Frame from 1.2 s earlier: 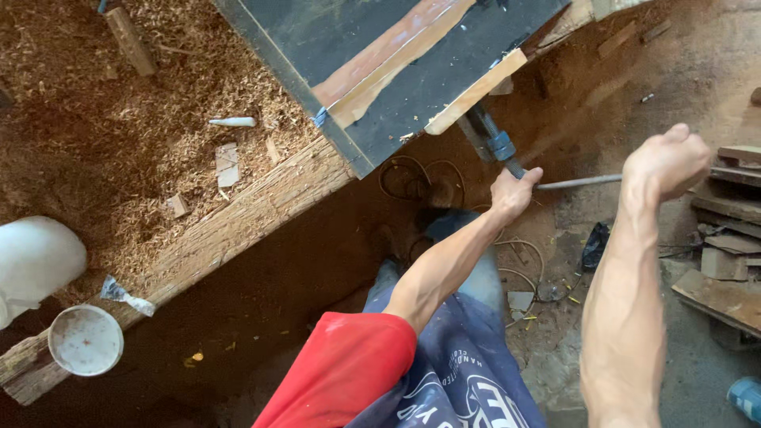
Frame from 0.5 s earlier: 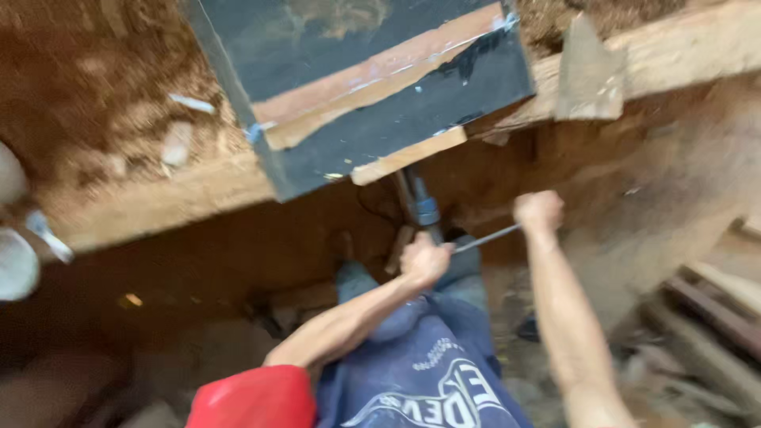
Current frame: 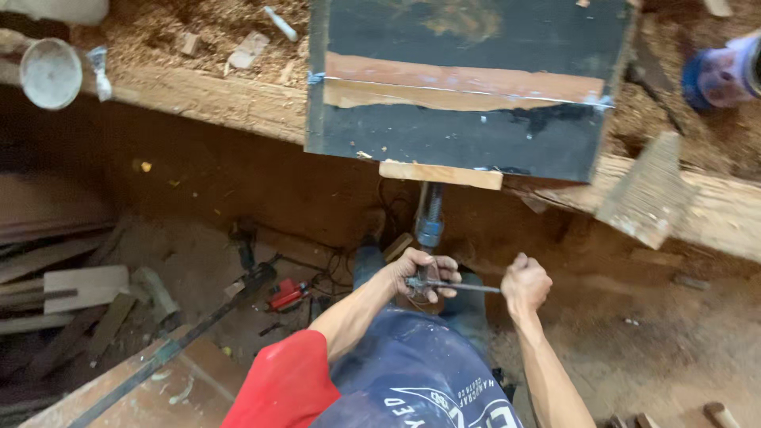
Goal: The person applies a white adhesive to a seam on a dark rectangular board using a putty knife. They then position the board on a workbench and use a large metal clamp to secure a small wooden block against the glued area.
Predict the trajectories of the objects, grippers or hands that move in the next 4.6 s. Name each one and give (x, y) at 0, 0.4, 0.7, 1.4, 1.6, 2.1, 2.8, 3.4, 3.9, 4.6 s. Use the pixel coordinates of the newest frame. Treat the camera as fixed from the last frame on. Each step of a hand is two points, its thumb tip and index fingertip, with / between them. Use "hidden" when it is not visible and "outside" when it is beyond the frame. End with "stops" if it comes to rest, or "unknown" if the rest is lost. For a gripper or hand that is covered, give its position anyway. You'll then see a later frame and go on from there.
metal clamp crank handle: (466, 287) (436, 275) (415, 270) (387, 251) (377, 245) (347, 234) (389, 234) (413, 243) (421, 240) (460, 263)
left hand: (430, 262)/(447, 266) (421, 266)/(408, 273) (417, 263)/(406, 269) (417, 229)/(418, 245) (415, 228)/(406, 241) (420, 217)/(412, 229) (420, 209)/(405, 223) (395, 208)/(390, 215) (388, 213)/(383, 220) (432, 216)/(433, 235)
right hand: (519, 252)/(518, 266) (445, 237)/(443, 238) (403, 233)/(406, 239) (371, 254)/(384, 248) (368, 246)/(374, 247) (346, 249)/(349, 245) (446, 241)/(431, 241) (478, 249)/(465, 251) (489, 233)/(479, 238) (507, 241)/(498, 244)

